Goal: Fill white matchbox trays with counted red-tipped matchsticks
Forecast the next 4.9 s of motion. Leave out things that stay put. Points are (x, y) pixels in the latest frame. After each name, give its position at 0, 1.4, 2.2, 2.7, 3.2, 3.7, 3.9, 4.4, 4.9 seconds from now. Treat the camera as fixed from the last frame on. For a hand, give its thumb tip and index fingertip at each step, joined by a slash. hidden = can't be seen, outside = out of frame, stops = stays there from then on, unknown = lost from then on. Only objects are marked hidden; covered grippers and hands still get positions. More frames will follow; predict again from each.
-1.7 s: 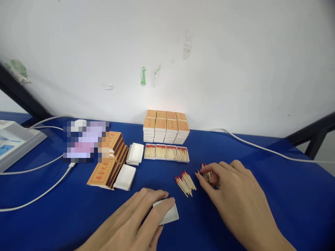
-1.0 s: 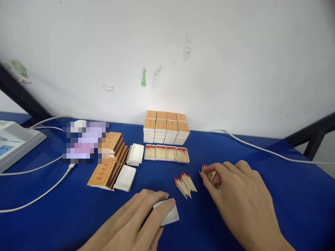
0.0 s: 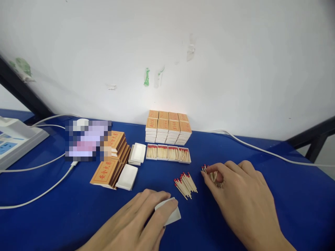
right hand: (208, 169)/(209, 176) (206, 170)/(206, 176) (209, 169)/(210, 178) (202, 169)/(205, 179) (203, 184)/(207, 189) (203, 169)/(205, 179) (211, 167)/(216, 177) (210, 171)/(210, 177) (200, 171)/(204, 182)

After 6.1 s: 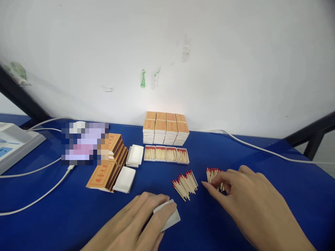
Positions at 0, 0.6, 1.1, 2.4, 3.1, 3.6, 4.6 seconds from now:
left hand: (150, 221)/(172, 207) (152, 217)/(172, 204) (149, 222)/(173, 208) (149, 219)/(174, 206) (149, 220)/(173, 207) (150, 219)/(173, 206) (156, 216)/(170, 199)
right hand: (208, 179)/(215, 191) (210, 173)/(208, 177) (208, 173)/(208, 181) (199, 170)/(209, 177) (197, 173)/(199, 179) (176, 183)/(195, 180) (186, 182)/(185, 187)

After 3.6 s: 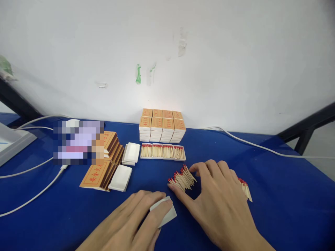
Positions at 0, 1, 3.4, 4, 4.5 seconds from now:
small bunch of red-tipped matchsticks: (183, 179) (183, 180) (165, 206) (166, 210) (167, 213)
left hand: (146, 217)/(170, 204) (152, 214)/(166, 197) unknown
right hand: (173, 180)/(192, 176) (182, 179)/(181, 184) (171, 212)/(171, 218) (180, 183)/(181, 180) (179, 181)/(181, 183)

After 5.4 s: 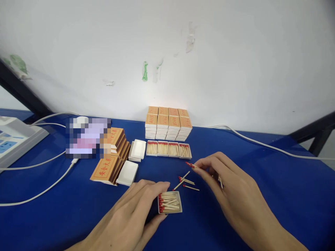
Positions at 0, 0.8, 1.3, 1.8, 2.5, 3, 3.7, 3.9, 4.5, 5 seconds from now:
white matchbox tray: (170, 202) (171, 202) (174, 204) (173, 206) (173, 204) (172, 202) (177, 197) (176, 195) (171, 201) (171, 204)
small bunch of red-tipped matchsticks: (170, 202) (171, 202) (174, 204) (173, 206) (173, 204) (172, 202) (177, 197) (176, 195) (171, 201) (172, 203)
few red-tipped matchsticks: (193, 166) (172, 198) hidden hidden hidden hidden hidden hidden hidden hidden
pair of red-tipped matchsticks: (187, 181) (187, 181) (186, 181) (187, 179) (173, 196) hidden hidden hidden hidden hidden
red-tipped matchstick: (182, 181) (182, 181) (182, 181) (182, 181) (180, 191) (182, 181) hidden hidden hidden hidden
left hand: (160, 208)/(170, 188) (163, 209)/(168, 185) (158, 211)/(167, 187) (157, 210)/(171, 188) (163, 208)/(169, 189) (159, 211)/(171, 203) (164, 210)/(169, 177) (154, 206)/(164, 176) (164, 212)/(174, 188) (163, 215)/(185, 206)
right hand: (196, 167)/(195, 173) (179, 199)/(173, 198) (187, 179)/(186, 175) (194, 178)/(192, 184) (184, 191)/(179, 196) (192, 183)/(186, 192) (179, 204)/(172, 192) (178, 207)/(171, 180) (176, 206)/(164, 191) (173, 209)/(167, 196)

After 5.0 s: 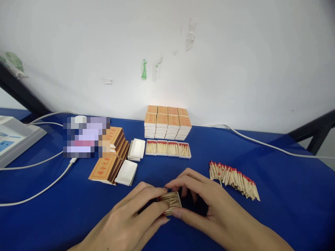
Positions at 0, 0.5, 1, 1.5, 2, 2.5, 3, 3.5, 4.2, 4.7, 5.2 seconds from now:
white matchbox tray: (170, 203) (174, 205) (175, 202) (182, 191) (197, 151) (195, 150) stops
white matchbox tray: (138, 148) (138, 148) (138, 148) (138, 148) (138, 148) (138, 148) (136, 148) (165, 176) (167, 197) (166, 199) (166, 200)
small bunch of red-tipped matchsticks: (171, 202) (174, 205) (175, 202) (182, 191) (197, 151) (195, 150) stops
large pile of red-tipped matchsticks: (234, 179) (234, 179) (234, 179) (234, 179) (234, 179) (234, 179) (234, 179) (234, 179) (234, 179) (226, 171) (229, 174)
left hand: (162, 215)/(184, 205) (160, 207)/(171, 193) (159, 205)/(172, 196) (154, 206)/(170, 197) (152, 208)/(169, 200) (161, 217)/(174, 211) unknown
right hand: (172, 209)/(166, 195) (175, 237)/(166, 185) (178, 219)/(167, 189) (182, 204)/(176, 180) (194, 156)/(193, 145) (193, 151)/(191, 139) (139, 156)/(141, 158) (178, 183)/(176, 191) (210, 160)/(210, 167) (215, 160)/(226, 163) (219, 162)/(240, 167)

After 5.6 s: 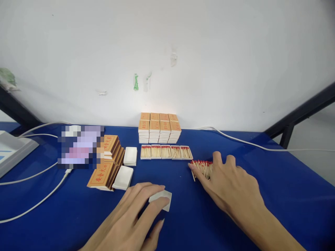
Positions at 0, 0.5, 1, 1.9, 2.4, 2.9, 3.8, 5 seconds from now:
red-tipped matchstick: hidden hidden hidden (190, 175) (182, 185) stops
red-tipped matchstick: hidden hidden hidden hidden (193, 168) (182, 183) stops
left hand: (151, 212)/(169, 201) (150, 212)/(168, 200) (143, 210)/(168, 204) (148, 211)/(167, 204) (151, 213)/(168, 202) (148, 210)/(168, 202) stops
right hand: (194, 162)/(214, 163) (197, 163)/(212, 155) (196, 164)/(199, 172) (195, 172)/(196, 181) (198, 165)/(198, 171) (189, 171)/(193, 179) (189, 173)/(190, 183) (183, 176)/(190, 187)

